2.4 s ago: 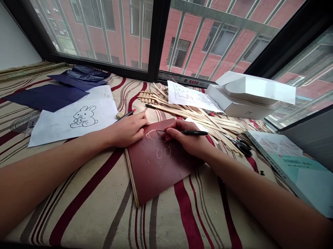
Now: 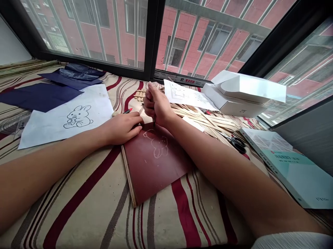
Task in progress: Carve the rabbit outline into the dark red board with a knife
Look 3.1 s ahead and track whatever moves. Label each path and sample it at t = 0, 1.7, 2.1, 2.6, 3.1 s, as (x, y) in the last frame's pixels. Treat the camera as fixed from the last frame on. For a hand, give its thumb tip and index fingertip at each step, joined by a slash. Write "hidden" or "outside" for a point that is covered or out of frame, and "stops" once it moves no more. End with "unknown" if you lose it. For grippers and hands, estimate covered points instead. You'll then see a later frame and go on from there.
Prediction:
wooden-handled carving tool: (152, 104) hidden (157, 103) (179, 128) (178, 130)
left hand: (141, 126)/(141, 127) (140, 126)/(140, 128) (140, 126)/(141, 127) (140, 128)/(139, 129) (128, 159)/(136, 135)

